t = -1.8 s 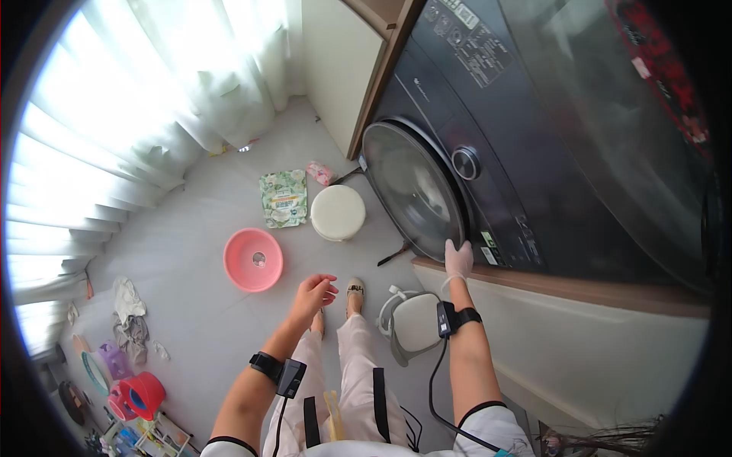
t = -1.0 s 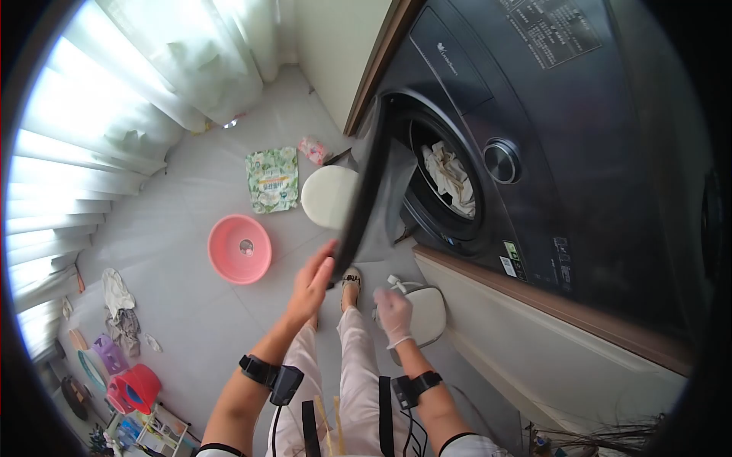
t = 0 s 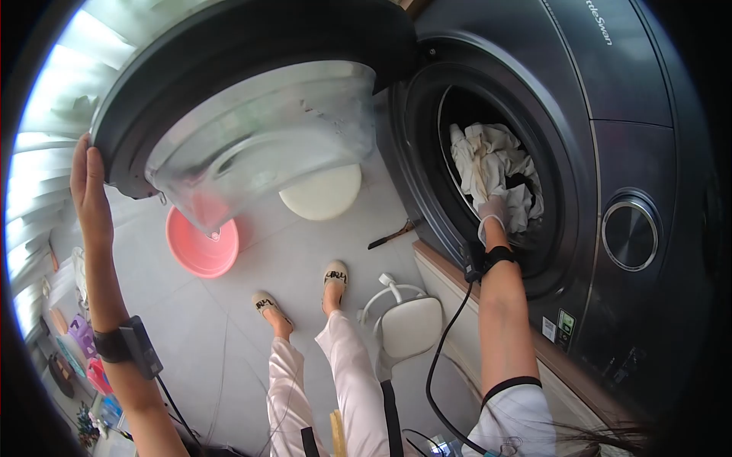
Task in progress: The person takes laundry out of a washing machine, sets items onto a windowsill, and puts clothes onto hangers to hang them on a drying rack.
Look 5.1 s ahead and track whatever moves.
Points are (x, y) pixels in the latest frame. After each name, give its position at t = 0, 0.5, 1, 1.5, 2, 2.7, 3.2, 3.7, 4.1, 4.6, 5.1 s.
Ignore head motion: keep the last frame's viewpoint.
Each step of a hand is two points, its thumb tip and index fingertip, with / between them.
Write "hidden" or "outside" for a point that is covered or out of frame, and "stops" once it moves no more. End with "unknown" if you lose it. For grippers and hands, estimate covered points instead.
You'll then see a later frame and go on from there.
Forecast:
round washing machine door: (246, 120) (252, 102) (249, 107) stops
cream drawstring pants: (494, 171) (483, 254) outside hidden hidden hidden hidden (266, 442) (318, 316) (312, 277) (247, 395)
black pants with patterned drawstrings: hidden hidden (481, 173) (481, 173) (481, 173) (481, 173) (481, 173) (481, 173) (487, 167) (486, 153) (481, 163)
left hand: (88, 149)/(92, 130) (134, 190)/(103, 165) (315, 356)/(321, 339) outside outside unknown
right hand: (478, 204)/(486, 195) (478, 289)/(476, 259) outside outside/(300, 440) unknown

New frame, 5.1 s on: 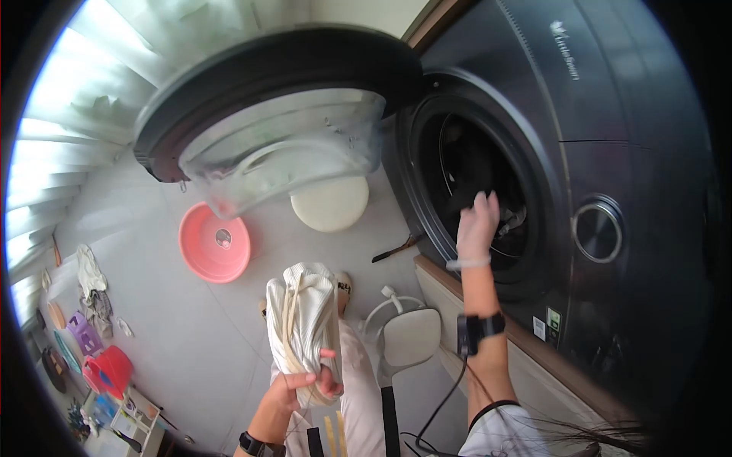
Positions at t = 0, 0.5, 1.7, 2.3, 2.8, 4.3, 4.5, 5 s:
cream drawstring pants: (303, 326) (309, 312) (321, 347) (339, 365) outside hidden hidden hidden
black pants with patterned drawstrings: (475, 177) (426, 310) (458, 406) outside hidden hidden hidden hidden
left hand: (310, 373)/(330, 351) (377, 335)/(368, 303) (360, 367)/(387, 339) (354, 442)/(368, 399) outside unknown
right hand: (479, 192)/(480, 178) (398, 391)/(385, 372) (452, 424)/(445, 391) (450, 445)/(512, 404) outside unknown

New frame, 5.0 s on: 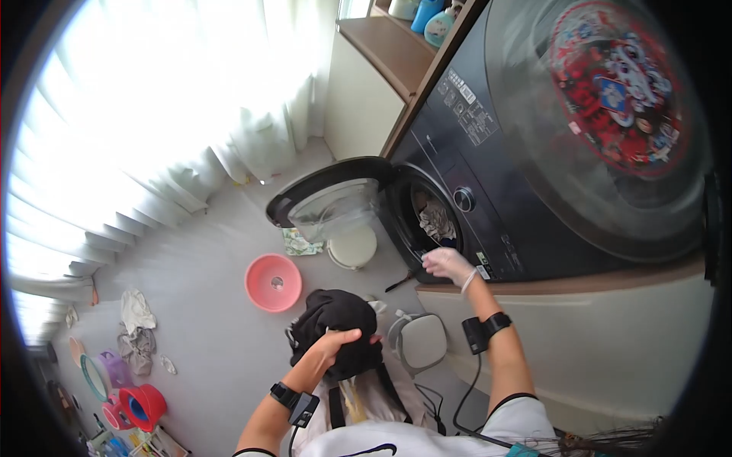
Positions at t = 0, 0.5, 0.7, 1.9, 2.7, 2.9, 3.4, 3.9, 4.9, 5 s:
black pants with patterned drawstrings: (337, 329) (365, 281) (374, 280) (363, 278) (307, 300) (297, 307) (290, 323) (291, 326) (362, 290) (363, 292)
white printed T-shirt: (436, 221) (436, 221) (435, 218) (413, 240) (339, 314) (330, 317) (392, 309) (347, 283) (365, 308) (365, 308)
small black sock: hidden (419, 238) (418, 237) (442, 287) (370, 339) (362, 346) (348, 346) (331, 346) hidden hidden
left hand: (358, 331)/(372, 324) (369, 314)/(379, 316) (376, 303)/(388, 306) (368, 291)/(378, 293) (312, 342)/(320, 330) (307, 348)/(313, 335) (298, 368)/(300, 353) (316, 334)/(324, 329) (363, 343)/(367, 336) (366, 340)/(368, 335)
right hand: (429, 253)/(426, 256) (430, 240)/(433, 235) (431, 241)/(429, 231) (436, 273)/(434, 276) (361, 308)/(356, 313) (347, 311)/(342, 317) (448, 303)/(432, 283) (325, 362)/(334, 361) (449, 233)/(453, 225) (450, 237)/(457, 228)

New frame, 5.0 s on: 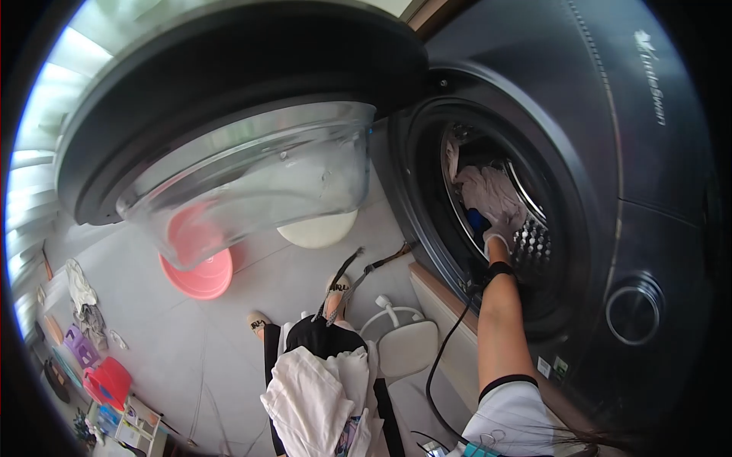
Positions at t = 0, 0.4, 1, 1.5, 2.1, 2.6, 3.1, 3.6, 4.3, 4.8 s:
black pants with patterned drawstrings: (320, 337) (323, 332) (284, 390) outside outside outside hidden hidden hidden hidden
white printed T-shirt: (318, 402) (320, 400) (297, 421) outside outside outside hidden hidden hidden hidden
pale pink garment: (492, 194) (481, 188) outside outside hidden outside hidden hidden hidden hidden
dark gray and blue garment: (477, 222) (469, 212) outside outside hidden (134, 444) (189, 385) (189, 287) (229, 227) (233, 269)
small black sock: hidden hidden (306, 375) (238, 247) stops
left hand: outside/(323, 430) (321, 448)/(324, 423) (330, 451)/(338, 438) outside outside unknown
right hand: (492, 227)/(506, 212) (485, 216)/(491, 212) outside outside unknown

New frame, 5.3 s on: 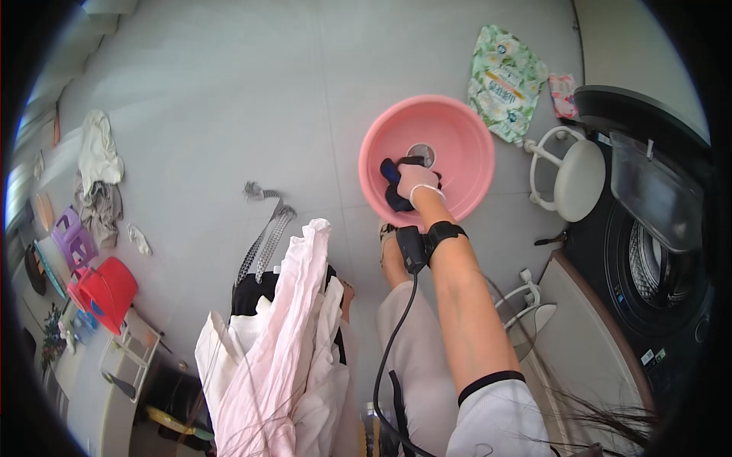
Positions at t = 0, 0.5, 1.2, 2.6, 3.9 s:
dark gray and blue garment: (396, 185) (416, 348) hidden hidden hidden
small black sock: (412, 166) (445, 364) hidden hidden hidden
right hand: (404, 180)/(402, 170) (432, 363)/(441, 346) unknown

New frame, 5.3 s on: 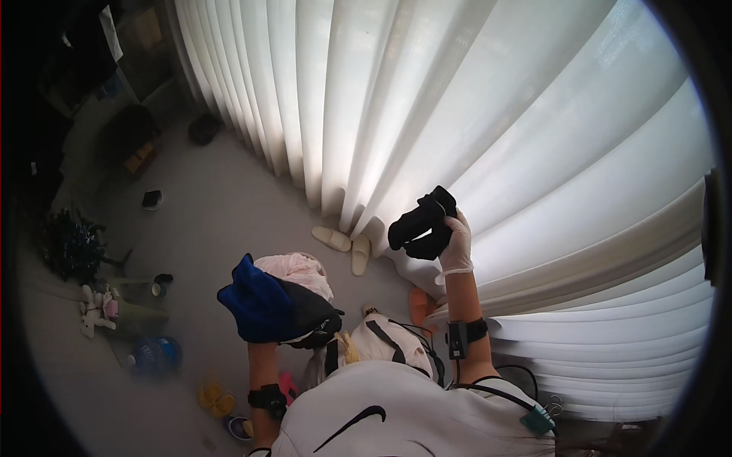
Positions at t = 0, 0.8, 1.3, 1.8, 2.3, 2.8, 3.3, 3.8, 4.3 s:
black pants with patterned drawstrings: (320, 331) (357, 333) (366, 330) (364, 336) (350, 381) (336, 426) (373, 384) (373, 372) (384, 363)
pale pink garment: (295, 272) (327, 280) (334, 274) (336, 278) (315, 367) (302, 355) (329, 331) (320, 326) (330, 319)
dark gray and blue garment: (269, 303) (289, 314) (291, 307) (292, 313) (255, 380) (255, 390) (278, 376) (271, 377) (284, 376)
small black sock: (422, 225) (505, 219) (432, 196) (555, 243) (567, 249) (622, 263) (403, 203) (439, 275) hidden
white sheer curtain panel: (595, 314) (595, 314) (595, 314) (634, 281) hidden hidden (646, 289) stops
white sheer curtain panel: (377, 109) (420, 105) (407, 79) (432, 70) (432, 70) (432, 70) (332, 32) (416, 86) (394, 47)
left hand: (279, 276)/(252, 256) (291, 284)/(260, 262) (313, 279)/(288, 249) (307, 285)/(283, 255) (278, 360)/(238, 335) (259, 359)/(218, 336) (283, 345)/(246, 321) (271, 337)/(236, 315) (280, 345)/(255, 323)
right hand: (446, 214)/(445, 199) (527, 187)/(535, 175) (442, 166)/(432, 149) (573, 241)/(588, 231) (595, 223)/(594, 212) (630, 274)/(661, 242) (413, 183)/(405, 139) (446, 259)/(445, 254) (376, 217)/(371, 214)

